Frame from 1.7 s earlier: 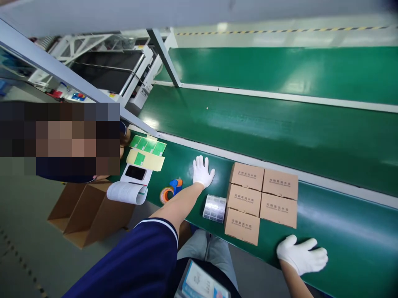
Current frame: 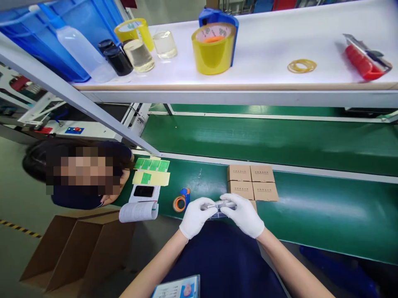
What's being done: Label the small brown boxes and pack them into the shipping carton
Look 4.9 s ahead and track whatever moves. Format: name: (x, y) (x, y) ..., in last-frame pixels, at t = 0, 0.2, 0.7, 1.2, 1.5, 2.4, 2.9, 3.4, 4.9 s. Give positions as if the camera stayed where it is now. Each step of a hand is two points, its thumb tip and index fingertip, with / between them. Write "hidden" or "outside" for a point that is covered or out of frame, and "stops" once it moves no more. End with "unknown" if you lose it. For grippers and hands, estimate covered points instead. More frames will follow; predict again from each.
strip of silver labels: (217, 209) (223, 212) (226, 224) (222, 221) (221, 219) (218, 221) (215, 201) (215, 195) (215, 201)
small silver sticker: hidden hidden hidden hidden hidden (224, 188) hidden hidden (244, 183)
left hand: (217, 208)/(216, 205) (221, 211)/(219, 207) (226, 219)/(225, 218) (219, 214)/(220, 214) (218, 213)/(219, 213) (224, 214)/(223, 208) (213, 194)/(214, 193) (212, 188)/(212, 189) (212, 196)/(212, 194)
right hand: (223, 207)/(219, 200) (229, 209)/(225, 205) (233, 218)/(233, 220) (231, 213)/(230, 206) (231, 210)/(227, 208) (225, 209)/(225, 191) (252, 167)/(253, 159) (245, 165)/(242, 156) (248, 182)/(247, 186)

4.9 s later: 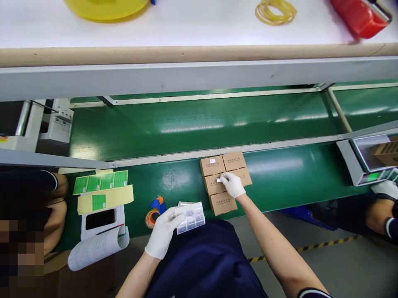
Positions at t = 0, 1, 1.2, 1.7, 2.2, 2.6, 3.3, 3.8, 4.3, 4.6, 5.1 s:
strip of silver labels: (190, 217) (188, 216) (186, 220) (197, 238) (195, 245) (192, 248) (203, 244) (202, 242) (203, 237) (202, 245) (201, 248)
left hand: (185, 215)/(186, 208) (182, 214)/(183, 209) (182, 218)/(182, 211) (189, 231)/(184, 212) (191, 250)/(192, 238) (188, 253)/(191, 242) (200, 239)/(202, 234) (196, 236)/(197, 234) (196, 234)/(198, 231) (197, 234)/(199, 232) (199, 233)/(201, 235)
right hand: (222, 178)/(222, 181) (219, 177)/(224, 176) (227, 181)/(228, 182) (202, 232)/(199, 222) (199, 241)/(199, 232) (197, 243)/(199, 233) (208, 239)/(207, 237) (207, 231)/(204, 222) (218, 224)/(212, 221) (222, 229)/(215, 229) (214, 231)/(207, 223)

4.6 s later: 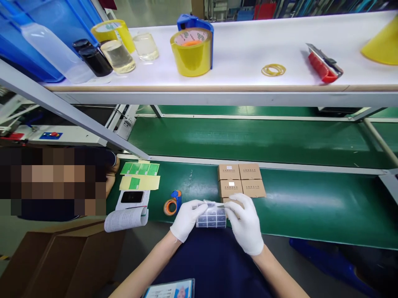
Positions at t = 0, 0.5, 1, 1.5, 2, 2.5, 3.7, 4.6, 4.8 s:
strip of silver labels: (211, 215) (210, 215) (208, 217) (205, 208) (197, 206) (199, 206) (200, 202) (215, 196) (214, 197)
small silver sticker: hidden hidden hidden hidden hidden hidden (258, 177) (248, 166) (248, 166)
left hand: (209, 205)/(210, 208) (210, 205)/(212, 211) (211, 210)/(215, 210) (202, 207)/(203, 201) (197, 205)/(196, 200) (197, 205)/(197, 200) (197, 200)/(198, 195) (212, 191)/(210, 192) (212, 192)/(209, 192)
right hand: (229, 206)/(224, 205) (223, 206)/(218, 192) (215, 207)/(215, 189) (241, 200)/(241, 186) (241, 200)/(238, 187) (241, 200)/(236, 185) (262, 181)/(261, 172) (253, 164)/(249, 158) (253, 164)/(249, 158)

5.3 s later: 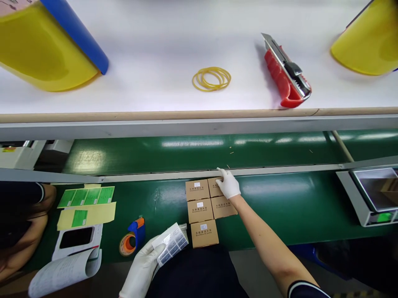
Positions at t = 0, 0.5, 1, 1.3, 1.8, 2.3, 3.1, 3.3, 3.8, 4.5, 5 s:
strip of silver labels: (172, 243) (173, 247) (173, 247) (174, 246) (174, 247) (173, 258) (154, 283) (155, 285) (157, 296) (160, 277) (162, 274)
left hand: (164, 242)/(168, 234) (166, 249)/(171, 238) (166, 249)/(169, 234) (168, 248)/(171, 235) (168, 251)/(172, 238) (160, 279)/(166, 262) outside outside outside outside/(143, 295) outside/(144, 294)
right hand: (220, 180)/(220, 169) (232, 200)/(230, 202) (227, 199)/(225, 202) (227, 199)/(225, 202) (226, 199)/(231, 197) (199, 258)/(197, 248) outside outside outside outside/(160, 294) outside/(169, 279)

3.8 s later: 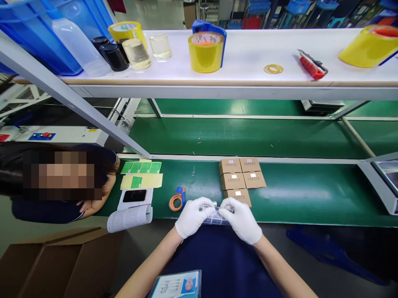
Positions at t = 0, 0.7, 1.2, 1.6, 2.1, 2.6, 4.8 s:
strip of silver labels: (216, 215) (215, 206) (215, 206) (205, 194) (198, 182) stops
left hand: (215, 208)/(215, 209) (213, 200)/(213, 203) (214, 201)/(213, 203) (203, 189)/(202, 184) (194, 167)/(191, 164) unknown
right hand: (221, 209)/(222, 212) (231, 200)/(228, 198) (235, 201)/(232, 192) (252, 195)/(242, 189) (261, 202)/(249, 197) (246, 200)/(238, 198) unknown

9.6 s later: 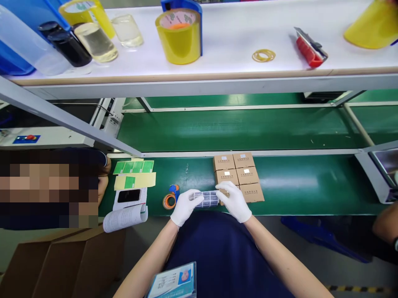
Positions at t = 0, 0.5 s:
right hand: (218, 192)/(216, 189) (230, 190)/(228, 192)

